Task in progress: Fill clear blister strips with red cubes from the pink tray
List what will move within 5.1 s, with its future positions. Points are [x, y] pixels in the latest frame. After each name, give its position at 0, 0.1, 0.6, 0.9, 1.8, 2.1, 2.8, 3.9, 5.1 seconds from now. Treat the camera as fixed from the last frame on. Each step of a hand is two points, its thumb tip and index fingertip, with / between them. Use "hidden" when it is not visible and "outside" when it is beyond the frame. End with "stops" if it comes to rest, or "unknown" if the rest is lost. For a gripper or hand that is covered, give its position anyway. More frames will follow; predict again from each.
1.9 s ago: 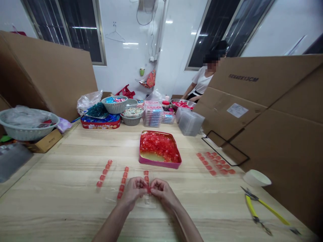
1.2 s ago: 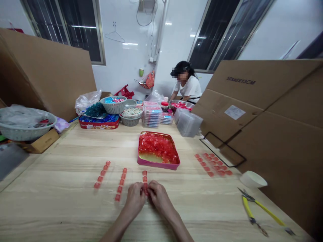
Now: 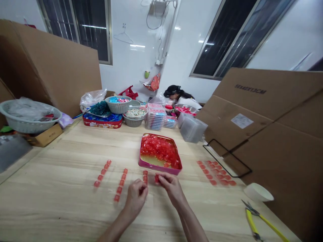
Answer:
clear blister strip: [145, 186] [145, 186] [145, 186] [145, 186] [144, 191] [172, 194] [232, 207] hidden [256, 213]
clear blister strip: [121, 185] [121, 185] [121, 185] [121, 185] [121, 185] [121, 185] [121, 185] [250, 211] [244, 210]
clear blister strip: [102, 173] [102, 173] [102, 173] [102, 173] [102, 173] [113, 179] [132, 188] [179, 199] [205, 197]
red cube: [157, 178] [152, 185] [148, 193] [146, 196] hidden hidden hidden hidden hidden
left hand: [145, 188]/[148, 193] [147, 190]/[150, 193] [149, 193]/[147, 196] [146, 193]/[145, 202] [131, 191]/[135, 190] unknown
right hand: [158, 176]/[156, 174] [154, 185]/[152, 182] [150, 192]/[150, 192] [147, 194]/[146, 196] [147, 204]/[144, 212] [184, 212]/[179, 214] [231, 220]/[228, 214] [260, 226]/[256, 222] [217, 210]/[211, 195]

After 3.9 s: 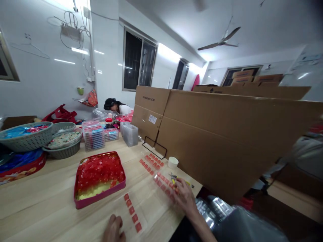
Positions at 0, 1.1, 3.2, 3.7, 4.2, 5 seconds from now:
clear blister strip: [132, 212] [148, 192] [165, 186] stops
clear blister strip: hidden hidden [132, 149] [92, 227] outside outside
right hand: [175, 189]/[174, 188] [154, 198]/[148, 188] [138, 157]/[138, 158] [107, 208]/[104, 213] [105, 179]/[103, 179] [92, 224]/[92, 223]

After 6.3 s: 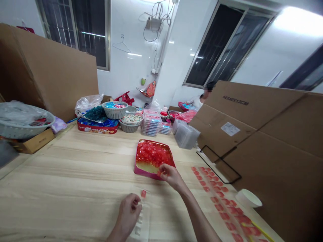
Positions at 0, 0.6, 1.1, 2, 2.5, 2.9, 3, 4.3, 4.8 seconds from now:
red cube: [159, 173] [143, 201] [142, 199] [144, 199] hidden hidden hidden [146, 198] [146, 198]
left hand: [140, 205]/[142, 204] [145, 207]/[144, 199] [144, 204]/[143, 199] [145, 195]/[146, 199] unknown
right hand: [162, 175]/[159, 172] [147, 204]/[148, 198] [151, 198]/[152, 202] [149, 203]/[148, 205] [195, 164]/[192, 169] [176, 150]/[173, 150] [171, 157]/[168, 155] [152, 201]/[148, 202] [161, 170]/[160, 169]

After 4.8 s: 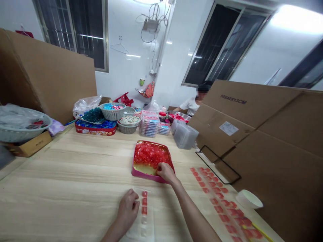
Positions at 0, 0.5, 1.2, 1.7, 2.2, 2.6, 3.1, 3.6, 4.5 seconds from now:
red cube: hidden [145, 198] [142, 220] [142, 220] [142, 220] [142, 220] [142, 220] [142, 220] hidden
red cube: hidden hidden hidden hidden [146, 198] [148, 208] [143, 228] [141, 231] [140, 234]
red cube: hidden hidden hidden hidden [142, 197] [138, 207] [132, 209] [132, 210] [140, 218]
left hand: [135, 202]/[138, 204] [147, 201]/[145, 206] [139, 206]/[138, 210] [138, 206]/[137, 210] [145, 201]/[142, 196] [141, 208]/[139, 207] [134, 208]/[132, 207] [134, 207]/[132, 207] [141, 216]/[141, 211]
right hand: [159, 172]/[157, 171] [147, 202]/[147, 197] [153, 195]/[151, 198] [163, 169]/[159, 166] [145, 202]/[146, 200] [150, 211]/[150, 204] [144, 226]/[144, 224] [144, 233]/[141, 239] [139, 215]/[138, 214]

